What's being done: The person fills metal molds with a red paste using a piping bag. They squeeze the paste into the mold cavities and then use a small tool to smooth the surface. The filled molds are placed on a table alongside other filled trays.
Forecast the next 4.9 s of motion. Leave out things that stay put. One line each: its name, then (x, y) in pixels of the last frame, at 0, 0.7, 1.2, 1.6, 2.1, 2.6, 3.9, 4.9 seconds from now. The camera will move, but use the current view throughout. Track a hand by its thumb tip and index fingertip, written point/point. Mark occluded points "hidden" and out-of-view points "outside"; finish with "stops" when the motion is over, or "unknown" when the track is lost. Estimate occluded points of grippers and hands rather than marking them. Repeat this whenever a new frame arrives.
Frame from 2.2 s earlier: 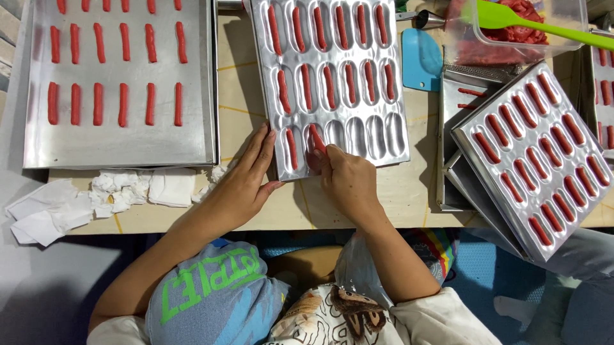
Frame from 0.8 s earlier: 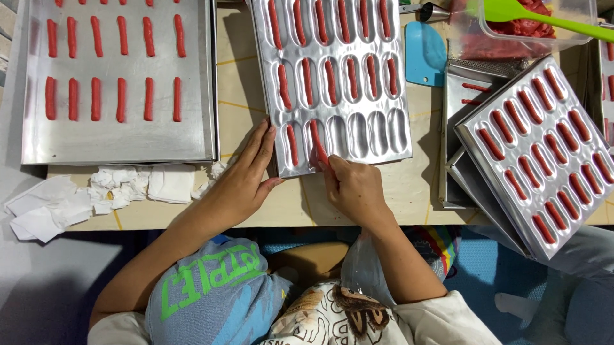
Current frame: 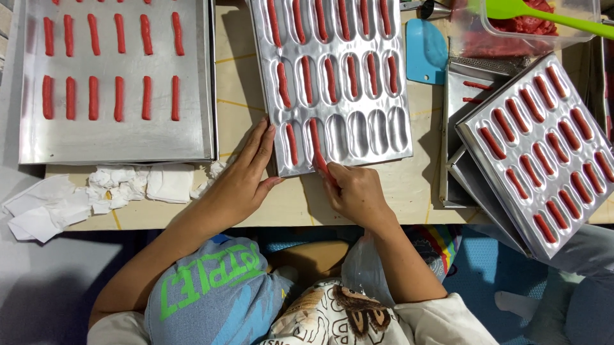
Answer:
clear piping bag with red paste: (326, 172) (330, 179) (350, 175) (359, 143) (341, 133) (339, 133) (342, 156) (349, 169)
right hand: (328, 176)/(332, 186) (328, 182)/(333, 191) (347, 177)/(343, 191) (354, 150)/(355, 146) (343, 138)/(346, 149) (342, 141)/(346, 155) (340, 156)/(342, 174) (346, 171)/(345, 185)

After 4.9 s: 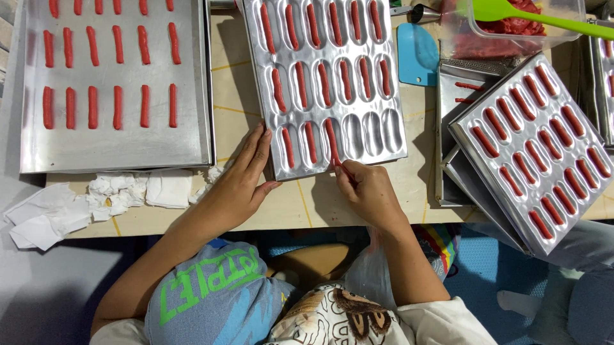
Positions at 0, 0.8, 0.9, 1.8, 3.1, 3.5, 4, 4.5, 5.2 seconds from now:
clear piping bag with red paste: (344, 171) (381, 187) (388, 181) (404, 203) (407, 224) (443, 220) (450, 210) (436, 209) (461, 249)
left hand: (277, 181)/(272, 130) (275, 183)/(268, 129) (279, 183)/(275, 130) (380, 213)/(383, 221) (427, 238)/(412, 248) (441, 229)/(423, 251) (431, 225)/(413, 244) (424, 215)/(406, 236) (421, 275)/(396, 292)
right hand: (342, 173)/(341, 187) (373, 169)/(361, 179) (387, 169)/(373, 160) (397, 214)/(374, 193) (423, 207)/(417, 212) (453, 214)/(463, 213) (473, 206)/(438, 204) (461, 205)/(472, 200) (495, 232)/(507, 239)

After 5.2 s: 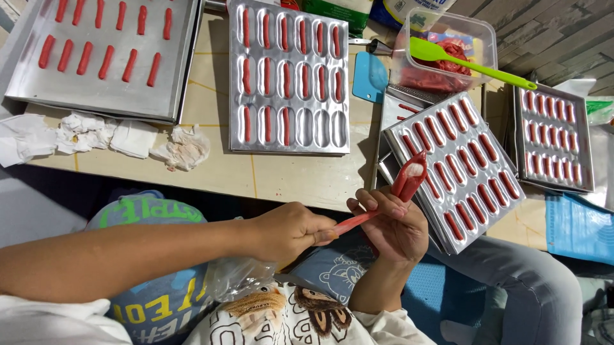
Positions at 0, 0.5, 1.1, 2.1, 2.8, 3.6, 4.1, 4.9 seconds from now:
clear piping bag with red paste: (369, 214) (367, 213) (344, 188) (316, 156) (315, 155) (315, 157) (316, 163) (316, 166)
left hand: (335, 231)/(314, 246) (317, 233)/(296, 251) (297, 236)/(302, 226) (253, 217)/(295, 188) (252, 221)/(295, 191) (251, 221)/(295, 192) (248, 225)/(295, 196) (247, 228)/(290, 199)
right hand: (396, 203)/(405, 210) (393, 202)/(400, 210) (341, 169)/(339, 163) (314, 131)/(318, 144) (312, 128)/(317, 144) (313, 137)/(319, 153) (311, 141)/(319, 160) (311, 148)/(319, 165)

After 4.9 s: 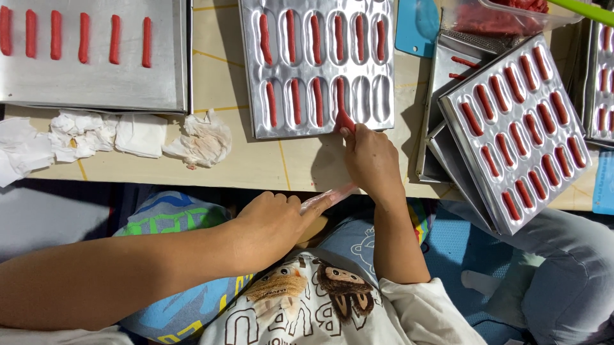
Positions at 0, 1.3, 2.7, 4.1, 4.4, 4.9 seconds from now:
clear piping bag with red paste: (352, 153) (381, 148) (371, 143) (371, 156) (371, 156) (394, 147)
left hand: (281, 230)/(326, 195) (300, 237)/(341, 200) (279, 228)/(335, 202) (278, 231)/(329, 206) (280, 231)/(329, 207) (287, 232)/(337, 211)
right hand: (345, 130)/(353, 147) (371, 118)/(375, 137) (366, 113)/(371, 130) (364, 129)/(370, 150) (366, 133)/(370, 152) (391, 129)/(384, 136)

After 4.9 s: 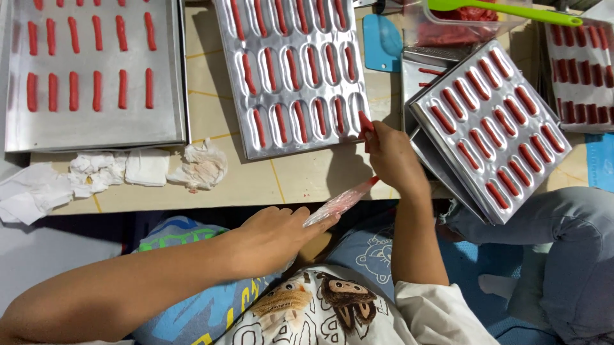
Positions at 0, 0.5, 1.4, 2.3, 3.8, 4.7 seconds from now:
clear piping bag with red paste: (372, 153) (365, 150) (365, 151) (367, 160) (374, 171) (517, 14)
left hand: (282, 241)/(327, 217) (283, 232)/(342, 211) (280, 236)/(334, 214) (278, 237)/(331, 217) (278, 243)/(321, 218) (368, 119)/(372, 64)
right hand: (369, 138)/(364, 145) (363, 115)/(365, 123) (365, 120)/(367, 127) (368, 131)/(370, 144) (369, 144)/(367, 151) (495, 20)/outside

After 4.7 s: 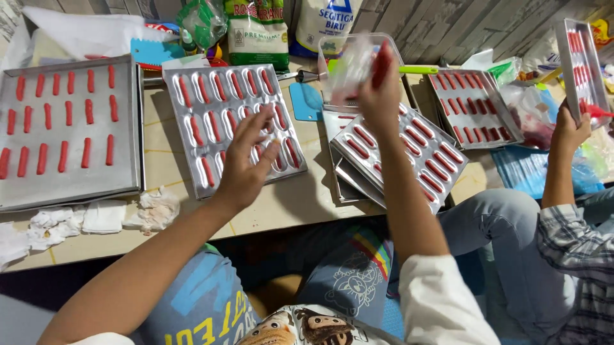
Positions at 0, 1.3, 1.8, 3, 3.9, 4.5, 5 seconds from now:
clear piping bag with red paste: (369, 69) (339, 50) stops
metal mold tray with oval cavities: (235, 125) (224, 106) (246, 29) (251, 147) (235, 152) stops
crumpled stained tissue: (154, 211) (154, 211) (154, 211) (125, 219) (111, 220) (208, 62) (245, 72)
left hand: (276, 143)/(270, 105) (159, 117)/(169, 116) (127, 98)/(129, 75) (132, 238)/(128, 219) (120, 237)/(110, 224) (207, 65)/(195, 70) (217, 179)/(212, 172)
right hand: (365, 75)/(381, 44) (297, 92)/(285, 93) (315, 55)/(299, 35) (306, 150)/(305, 139) (317, 181)/(309, 166) (310, 178)/(303, 172) (326, 189)/(308, 173)

